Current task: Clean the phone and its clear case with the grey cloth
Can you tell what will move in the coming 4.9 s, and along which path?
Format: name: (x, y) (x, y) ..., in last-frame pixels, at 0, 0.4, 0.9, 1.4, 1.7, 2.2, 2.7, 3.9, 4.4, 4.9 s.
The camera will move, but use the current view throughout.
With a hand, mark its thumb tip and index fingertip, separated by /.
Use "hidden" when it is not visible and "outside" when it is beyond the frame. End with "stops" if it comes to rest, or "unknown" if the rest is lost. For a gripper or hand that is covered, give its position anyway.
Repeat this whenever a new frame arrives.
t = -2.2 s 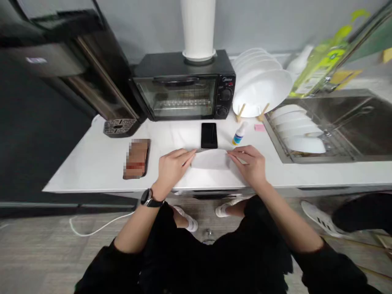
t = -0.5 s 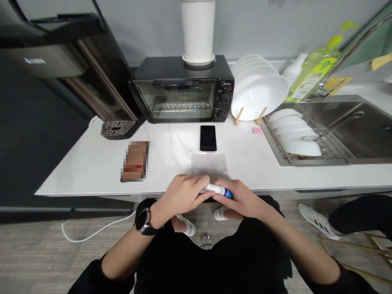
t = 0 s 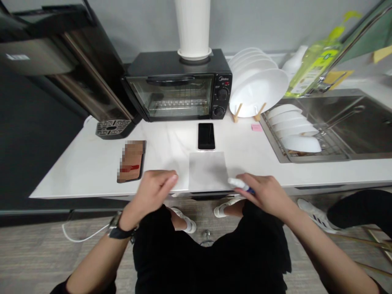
small white spray bottle with blue label: (243, 185) (244, 173) (233, 165) (220, 163) (220, 163) (220, 163) (223, 161) (241, 166) (251, 123) (250, 122)
left hand: (179, 177)/(168, 192) (197, 169)/(198, 166) (198, 164)/(198, 164) (190, 156)/(189, 158) (189, 156)/(188, 157) (189, 156)/(189, 157) (189, 156)/(189, 158) (220, 162)/(219, 144) (208, 139)/(203, 116) (209, 141)/(209, 120)
right hand: (232, 192)/(233, 185) (239, 175)/(235, 177) (227, 168)/(223, 151) (220, 166)/(210, 157) (222, 166)/(211, 157) (219, 166)/(209, 157) (222, 161)/(213, 153) (231, 167)/(229, 156) (240, 128)/(256, 110) (223, 123)/(221, 119)

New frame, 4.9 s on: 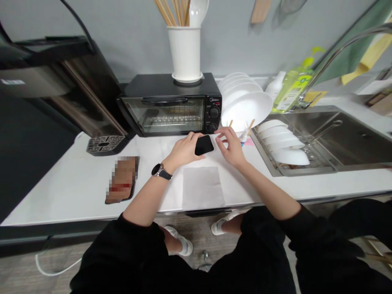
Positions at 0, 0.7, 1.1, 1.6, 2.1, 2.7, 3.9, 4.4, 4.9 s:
black smartphone: (203, 145) (202, 146) (202, 146) (203, 145) (204, 146) (203, 146) (197, 136) (190, 130) (187, 129)
clear phone case: (203, 146) (203, 146) (203, 146) (204, 146) (205, 146) (204, 146) (203, 139) (202, 138) (213, 154)
left hand: (203, 156)/(203, 136) (202, 156)/(201, 138) (201, 155)/(201, 139) (202, 155)/(202, 138) (203, 156)/(203, 138) (203, 156)/(206, 135) (202, 150)/(196, 126) (198, 138)/(192, 122) (194, 138)/(190, 122)
right hand: (217, 140)/(214, 135) (211, 132)/(214, 145) (212, 132)/(214, 145) (213, 131)/(215, 145) (216, 131)/(215, 144) (213, 130)/(212, 143) (212, 135)/(203, 139) (209, 132)/(205, 137) (216, 135)/(213, 142)

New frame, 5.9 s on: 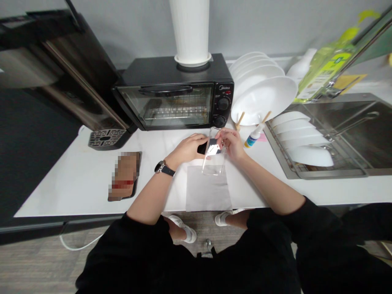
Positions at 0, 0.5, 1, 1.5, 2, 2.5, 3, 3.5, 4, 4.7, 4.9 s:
grey cleaning cloth: (208, 188) (208, 188) (208, 188) (208, 188) (208, 188) (208, 188) (208, 187) (220, 175) (209, 148) (210, 142) (206, 143)
black smartphone: (207, 147) (207, 147) (207, 147) (207, 147) (189, 147) stops
clear phone case: (214, 152) (213, 152) (213, 152) (213, 151) (211, 146) (205, 142) (210, 146) (208, 147) (208, 150) (210, 152) (209, 149)
left hand: (210, 161)/(213, 140) (210, 160)/(212, 142) (211, 160)/(213, 144) (210, 156)/(213, 143) (198, 126)/(216, 130) (194, 125)/(217, 129) (203, 130)/(223, 132) (199, 130)/(219, 131) (202, 132)/(211, 134) (204, 133)/(219, 133) (200, 131)/(213, 123)
right hand: (219, 133)/(216, 139) (217, 133)/(216, 139) (218, 133)/(216, 139) (218, 133)/(215, 140) (217, 130)/(215, 138) (217, 134)/(219, 114) (217, 189)/(214, 172) (233, 171)/(232, 171) (207, 135)/(204, 133) (210, 135)/(203, 132) (204, 140)/(197, 139)

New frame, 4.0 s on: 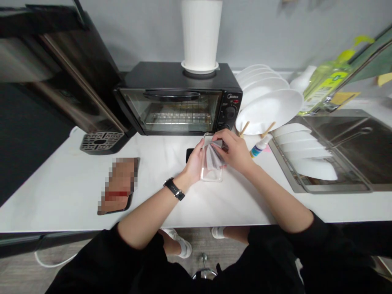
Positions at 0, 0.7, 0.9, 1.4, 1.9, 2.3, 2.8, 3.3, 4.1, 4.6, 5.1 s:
grey cleaning cloth: (214, 156) (214, 150) (210, 151) (200, 161) (218, 148) (213, 156) (203, 164) (219, 151) (200, 162) (212, 156) (218, 150)
clear phone case: (212, 158) (213, 160) (212, 157) (195, 144) (213, 158) (213, 161) (198, 146) (214, 159) (198, 147) (206, 150) (214, 162)
left hand: (206, 139)/(216, 142) (209, 140)/(224, 141) (205, 138)/(217, 131) (178, 129)/(189, 120) (204, 136)/(218, 133) (207, 139)/(222, 136) (181, 128)/(194, 120) (205, 136)/(218, 134) (184, 129)/(197, 122) (194, 131)/(207, 125) (212, 139)/(225, 143)
right hand: (212, 143)/(209, 141) (215, 143)/(207, 139) (209, 148)/(201, 146) (202, 164)/(197, 167) (218, 141)/(213, 142) (211, 147)/(206, 145) (202, 165)/(200, 168) (219, 142)/(214, 142) (199, 167)/(196, 169) (211, 148)/(207, 150) (215, 143)/(210, 141)

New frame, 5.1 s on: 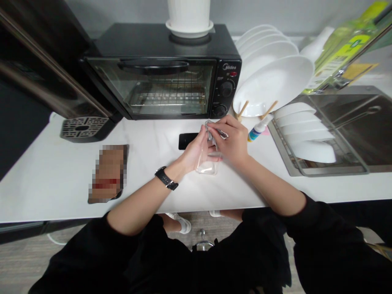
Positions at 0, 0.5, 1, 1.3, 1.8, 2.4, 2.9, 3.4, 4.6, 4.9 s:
grey cleaning cloth: (213, 135) (197, 154) (205, 147) (215, 136) (202, 151) (207, 146) (212, 138) (202, 157) (206, 144) (200, 154)
clear phone case: (209, 149) (197, 136) (195, 132) (210, 147) (204, 141) (199, 136) (212, 150) (195, 132) (208, 145) (193, 133)
left hand: (206, 123)/(220, 127) (179, 114)/(196, 106) (175, 112)/(189, 104) (199, 121)/(216, 120) (192, 118)/(207, 113) (181, 114)/(196, 107) (204, 125)/(219, 124) (173, 110)/(189, 103) (197, 121)/(214, 116) (174, 113)/(191, 106)
right hand: (209, 127)/(204, 126) (193, 156)/(191, 154) (204, 138)/(202, 144) (214, 125)/(210, 126) (196, 147)/(194, 147) (205, 137)/(205, 142) (209, 126)/(207, 127) (194, 157)/(194, 158) (201, 136)/(197, 137) (192, 158)/(191, 159)

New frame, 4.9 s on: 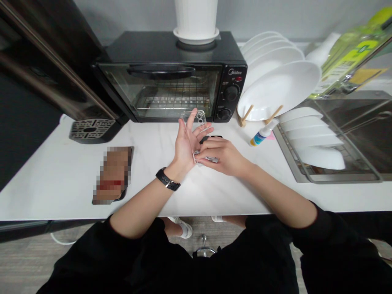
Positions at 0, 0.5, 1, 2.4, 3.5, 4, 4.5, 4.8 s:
grey cleaning cloth: (204, 158) (212, 145) (217, 142) (219, 140) (212, 148) (218, 141) (204, 157) (205, 153)
clear phone case: (197, 136) (206, 141) (216, 154) (213, 150) (198, 136) (214, 153) (200, 138) (192, 132)
left hand: (179, 116)/(196, 109) (189, 118)/(205, 113) (209, 128)/(225, 130) (204, 125)/(222, 127) (179, 116)/(194, 109) (208, 126)/(225, 128) (186, 117)/(202, 112) (172, 111)/(190, 104)
right hand: (197, 161)/(195, 162) (212, 137)/(210, 141) (214, 131)/(211, 132) (219, 128)/(216, 131) (210, 141)/(210, 145) (218, 129)/(216, 132) (198, 155)/(194, 155) (205, 150)/(203, 155)

